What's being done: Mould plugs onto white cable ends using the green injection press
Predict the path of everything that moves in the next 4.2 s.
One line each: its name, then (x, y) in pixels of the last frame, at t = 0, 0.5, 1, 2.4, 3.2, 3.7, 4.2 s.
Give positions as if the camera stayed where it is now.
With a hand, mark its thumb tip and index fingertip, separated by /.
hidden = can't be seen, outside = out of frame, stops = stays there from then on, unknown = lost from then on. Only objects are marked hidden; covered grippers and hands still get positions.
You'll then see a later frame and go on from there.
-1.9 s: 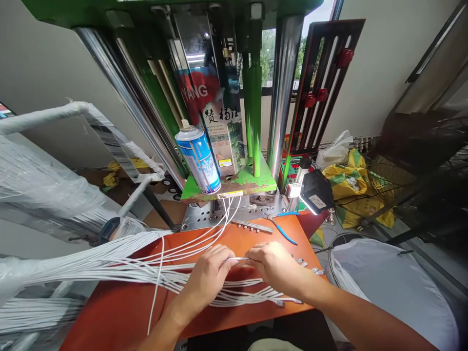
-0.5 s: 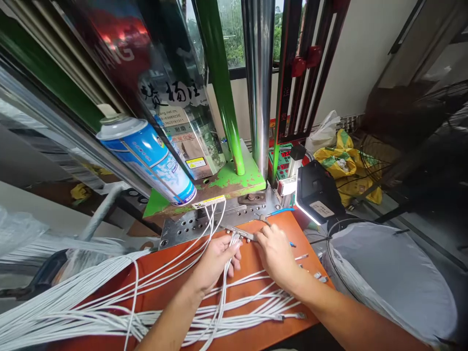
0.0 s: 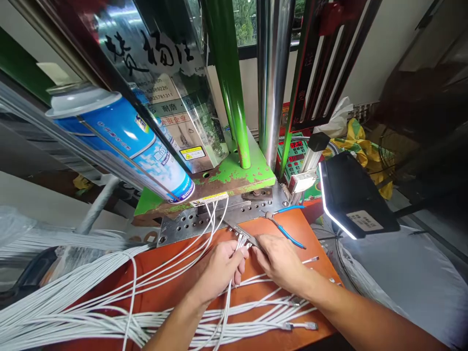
bunch of white cables: (234, 263) (235, 263) (236, 266) (231, 267) (230, 274) stops
left hand: (250, 249)/(247, 259) (248, 248)/(247, 259) (248, 243)/(245, 255) (235, 238)/(234, 247) (236, 239)/(236, 250) unknown

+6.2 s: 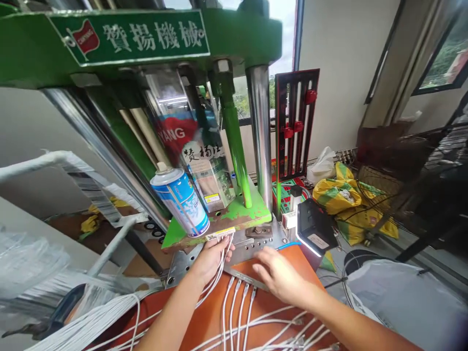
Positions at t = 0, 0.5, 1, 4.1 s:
bunch of white cables: (220, 261) (221, 253) (219, 245) hidden
bunch of white cables: (237, 308) (237, 308) (237, 308) (223, 255)
left hand: (233, 238)/(233, 240) (229, 231)/(233, 237) (224, 227)/(229, 232) (225, 239)/(228, 224)
right hand: (254, 259)/(250, 253) (237, 210)/(235, 212) (230, 208)/(233, 209) unknown

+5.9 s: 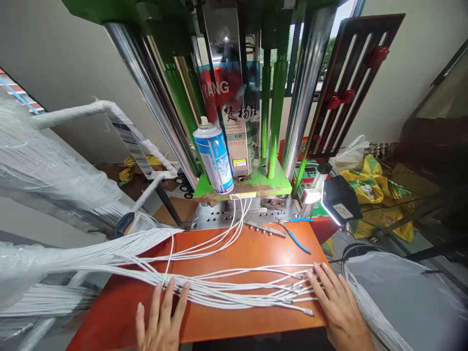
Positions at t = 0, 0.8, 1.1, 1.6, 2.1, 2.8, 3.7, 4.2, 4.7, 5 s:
steel plug holder bar: (265, 228) (265, 228) (265, 228) (265, 228) (265, 228) (265, 228) (259, 234) (259, 233) (259, 235) (259, 238)
bunch of white cables: hidden (253, 268) (263, 258) (257, 281) (256, 266) (262, 268) (250, 258) (249, 260) (247, 263) (246, 264)
left hand: (170, 323)/(189, 288) (247, 273)/(255, 267) (250, 265)/(254, 273) (255, 287)/(248, 306) (264, 257)/(257, 280) (282, 260)/(280, 279) (262, 245)/(259, 255) (260, 239)/(257, 252) (254, 241)/(255, 251) (259, 240)/(257, 251)
right hand: (333, 305)/(308, 276) (269, 270)/(270, 276) (281, 260)/(291, 272) (295, 265)/(300, 278) (287, 284)/(287, 286) (270, 237)/(259, 233) (268, 243)/(266, 245) (270, 242)/(266, 243) (269, 244)/(264, 243) (267, 247)/(263, 248)

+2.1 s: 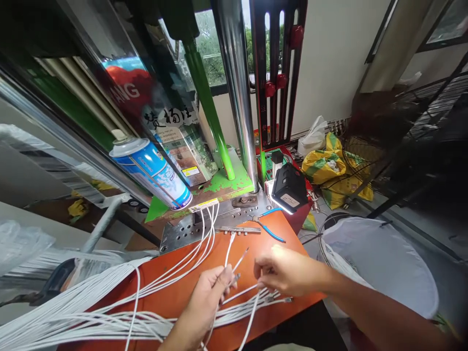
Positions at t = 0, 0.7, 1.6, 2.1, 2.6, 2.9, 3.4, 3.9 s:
steel plug holder bar: (238, 230) (238, 230) (235, 237) (234, 236) (234, 239) (234, 242) (234, 236) hidden
bunch of white cables: (228, 276) (233, 275) (226, 265) (225, 267) (224, 270) (222, 273) (223, 268) (225, 269)
left hand: (234, 265)/(234, 289) (252, 262)/(256, 280) (238, 249)/(237, 260) (235, 243)/(235, 257) (230, 247)/(232, 257) (234, 245)/(234, 257) (222, 241)/(223, 251) (225, 245)/(224, 255)
right hand: (262, 284)/(262, 287) (238, 242)/(229, 239) (244, 245)/(242, 247) (245, 244)/(241, 246) (244, 246)/(239, 246) (243, 250)/(240, 251) (246, 243)/(242, 243) unknown

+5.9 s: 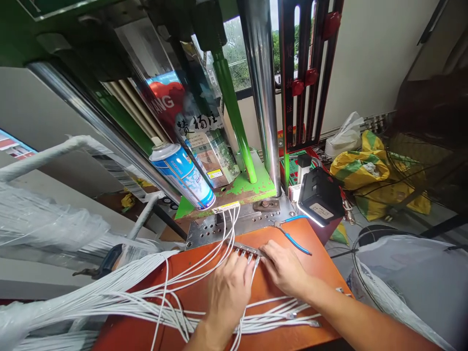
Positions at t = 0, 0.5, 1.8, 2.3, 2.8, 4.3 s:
bunch of white cables: (228, 232) (228, 232) (230, 225) (236, 240) (243, 259) hidden
bunch of white cables: (245, 278) (251, 286) (251, 281) (251, 281) (251, 281) (248, 274)
left hand: (250, 261)/(248, 271) (253, 256)/(248, 268) (238, 208)/(240, 212) unknown
right hand: (263, 257)/(262, 261) (263, 257)/(262, 261) (245, 190)/(244, 193) unknown

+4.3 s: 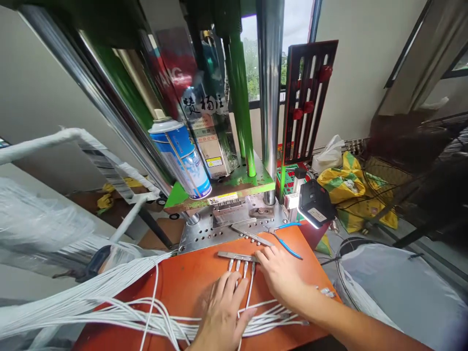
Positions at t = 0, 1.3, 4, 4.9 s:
bunch of white cables: (241, 279) (231, 227) (226, 238) (226, 238)
left hand: (250, 306)/(250, 282) (223, 214)/(227, 206) unknown
right hand: (267, 268)/(255, 263) (237, 202)/(235, 204) (286, 324)/(274, 304) (270, 281)/(277, 292)

